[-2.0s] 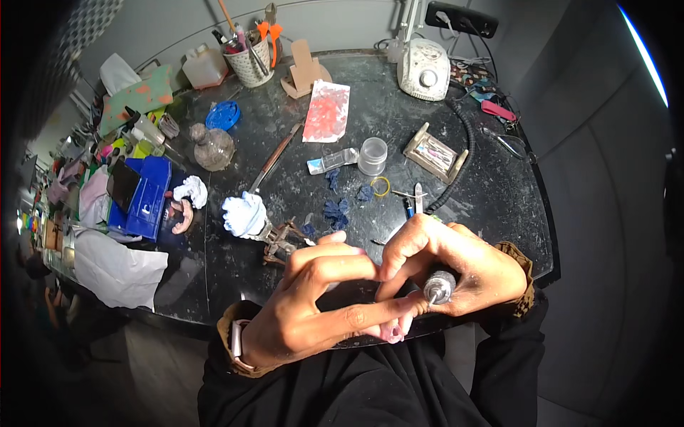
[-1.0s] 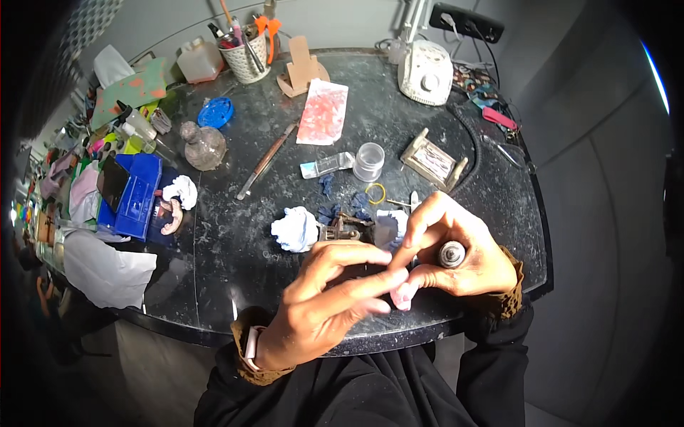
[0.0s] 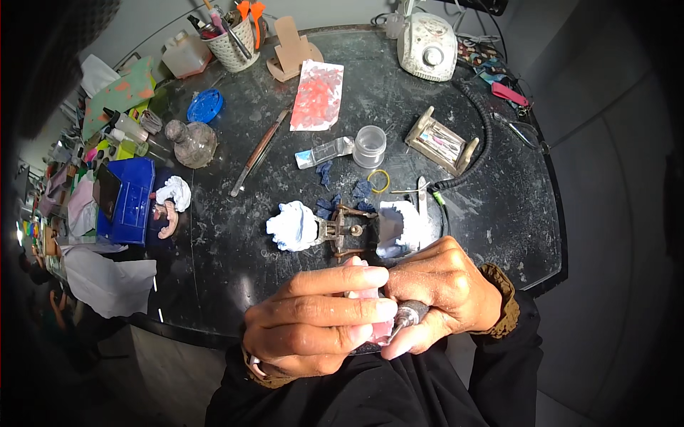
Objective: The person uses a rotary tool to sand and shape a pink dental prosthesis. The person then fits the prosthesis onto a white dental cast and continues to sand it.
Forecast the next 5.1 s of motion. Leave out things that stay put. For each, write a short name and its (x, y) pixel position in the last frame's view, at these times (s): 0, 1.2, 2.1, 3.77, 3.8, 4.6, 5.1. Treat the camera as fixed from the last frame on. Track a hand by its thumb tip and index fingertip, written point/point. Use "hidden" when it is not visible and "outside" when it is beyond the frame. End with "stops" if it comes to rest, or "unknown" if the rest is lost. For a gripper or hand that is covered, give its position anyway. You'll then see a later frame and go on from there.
pink dental prosthesis: (379, 322) (382, 322) (383, 321) (365, 313) stops
corded rotary handpiece: (418, 303) (420, 307) (422, 303) (434, 292) (433, 293) (430, 296) (453, 311)
left hand: (378, 318)/(360, 327) (370, 336)/(363, 331) (383, 311)/(361, 324) (366, 299)/(366, 315) (367, 299)/(367, 315) (365, 299)/(363, 320) (369, 292)/(371, 321)
right hand: (375, 352)/(412, 308) (376, 355)/(411, 306) (376, 348)/(415, 301) (367, 323)/(428, 290) (367, 322)/(428, 290) (366, 320)/(426, 290) (389, 320)/(381, 316)

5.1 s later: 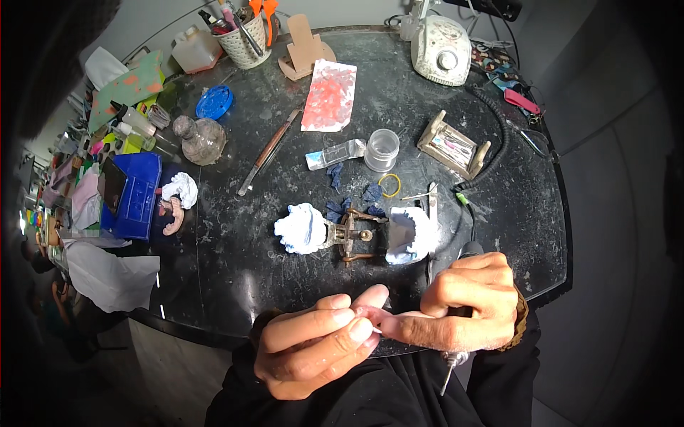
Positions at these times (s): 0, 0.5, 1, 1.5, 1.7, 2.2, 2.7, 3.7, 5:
pink dental prosthesis: (370, 317) (360, 330) (367, 343) (366, 346) (368, 343) (367, 337) (348, 343) (358, 329) (368, 330)
corded rotary handpiece: (462, 320) (471, 317) (449, 285) (437, 292) (437, 290) (436, 289) (443, 293) (447, 292) (433, 291)
left hand: (377, 298)/(379, 328) (372, 339)/(351, 301) (375, 346)/(346, 336) (373, 338)/(340, 341) (372, 333)/(340, 339) (365, 333)/(342, 337) (359, 352)/(333, 330) (353, 301)/(289, 278) (356, 294)/(353, 288)
right hand: (396, 327)/(389, 324) (401, 323)/(401, 321) (377, 302)/(440, 278) (376, 309)/(441, 291) (375, 307)/(439, 289) (379, 302)/(429, 283) (380, 306)/(443, 293) (382, 307)/(446, 287) (384, 305)/(430, 288)

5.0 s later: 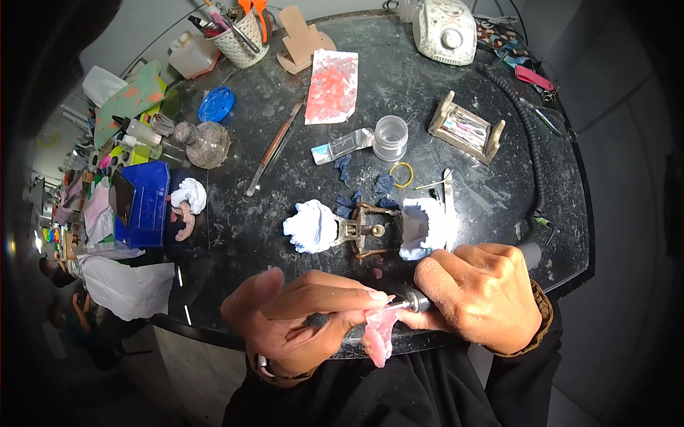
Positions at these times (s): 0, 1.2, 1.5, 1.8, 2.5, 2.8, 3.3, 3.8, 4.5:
pink dental prosthesis: (379, 333) (383, 322) (383, 318) (385, 319) (376, 333) (378, 337) (380, 338) (380, 342) (381, 347)
left hand: (367, 295)/(362, 290) (372, 289)/(304, 246) (377, 293)/(273, 247) (364, 291)/(231, 236) (357, 290)/(176, 255) (362, 297)/(164, 266) (393, 310)/(174, 300) (381, 323)/(177, 293) (370, 307)/(171, 291)
right hand: (397, 305)/(446, 286) (404, 297)/(449, 277) (404, 296)/(448, 276) (405, 292)/(447, 273) (401, 308)/(446, 279) (400, 310)/(447, 284) (400, 310)/(445, 284) (399, 319)/(443, 286) (399, 323)/(443, 284)

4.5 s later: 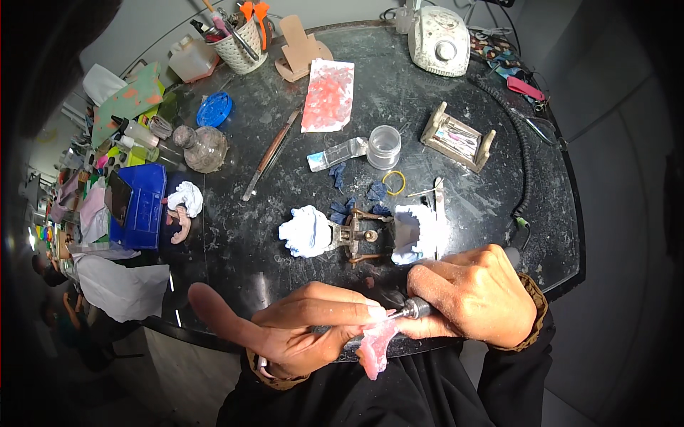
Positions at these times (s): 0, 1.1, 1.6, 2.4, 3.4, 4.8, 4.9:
pink dental prosthesis: (375, 345) (376, 346) (377, 344) (359, 334) (364, 325) (366, 332) (364, 332)
corded rotary handpiece: (440, 296) (442, 297) (441, 295) (463, 321) (464, 319) (435, 312) (432, 311)
left hand: (364, 308)/(172, 289) (364, 313)/(177, 286) (362, 308)/(178, 284) (366, 326)/(191, 248) (379, 312)/(365, 295) (369, 338)/(352, 310) (369, 346)/(351, 314)
right hand: (392, 324)/(434, 287) (395, 329)/(431, 291) (397, 325)/(432, 289) (427, 325)/(395, 295) (414, 327)/(409, 300) (380, 352)/(433, 306) (376, 347)/(434, 306)

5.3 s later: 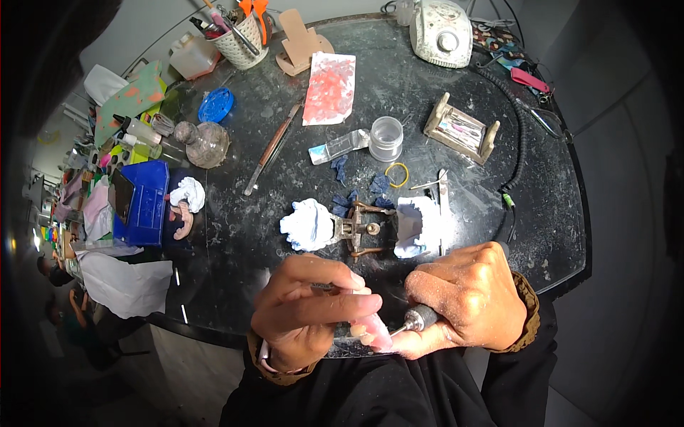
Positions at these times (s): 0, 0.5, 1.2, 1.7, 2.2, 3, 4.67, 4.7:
pink dental prosthesis: (370, 327) (386, 322) (394, 318) (399, 307) (383, 294) (407, 236) (350, 316) (351, 317)
corded rotary handpiece: (433, 309) (440, 307) (442, 303) (449, 294) (463, 276) (481, 255) (416, 358) (417, 361)
articulator with white dental casts: (361, 228) (361, 228) (361, 228) (361, 228) (361, 228) (361, 228) (360, 300) (361, 301)
left hand: (352, 289)/(372, 296) (347, 288)/(376, 289) (377, 297)/(389, 281) (376, 301)/(389, 273) (362, 297)/(370, 266) (332, 262)/(281, 207) (346, 350)/(355, 261) (349, 352)/(356, 263)
right hand: (377, 340)/(437, 302) (385, 344)/(434, 299) (389, 352)/(431, 298) (388, 337)/(441, 289) (403, 320)/(457, 273) (418, 233)/(425, 204) (379, 307)/(379, 291) (378, 311)/(378, 294)

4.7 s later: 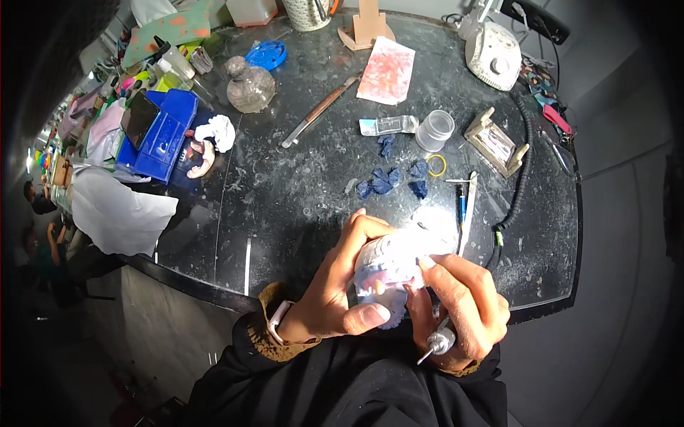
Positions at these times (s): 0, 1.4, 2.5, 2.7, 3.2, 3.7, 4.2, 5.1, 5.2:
pink dental prosthesis: (389, 282) (393, 299) (420, 281) (418, 287) (413, 302) (413, 292) (408, 295) (427, 281) (426, 289)
corded rotary handpiece: (448, 332) (475, 299) (494, 305) (495, 312) (495, 324) (494, 316) (487, 318) (499, 299) (503, 301)
articulator with white dental casts: (387, 273) (395, 283) (405, 277) (406, 279) (405, 289) (403, 283) (401, 287) (409, 278) (410, 279)
left hand: (388, 316)/(396, 233) (387, 326)/(398, 243) (423, 302)/(409, 255) (423, 302)/(408, 253) (423, 316)/(408, 261) (422, 307)/(404, 259) (408, 305)/(412, 266) (424, 296)/(405, 246) (435, 299)/(410, 246)
right hand: (412, 281)/(426, 259) (402, 315)/(421, 249) (436, 291)/(434, 268) (440, 293)/(439, 268) (439, 309)/(435, 284) (438, 297)/(432, 274) (418, 301)/(424, 278) (436, 284)/(437, 260) (437, 294)/(439, 266)

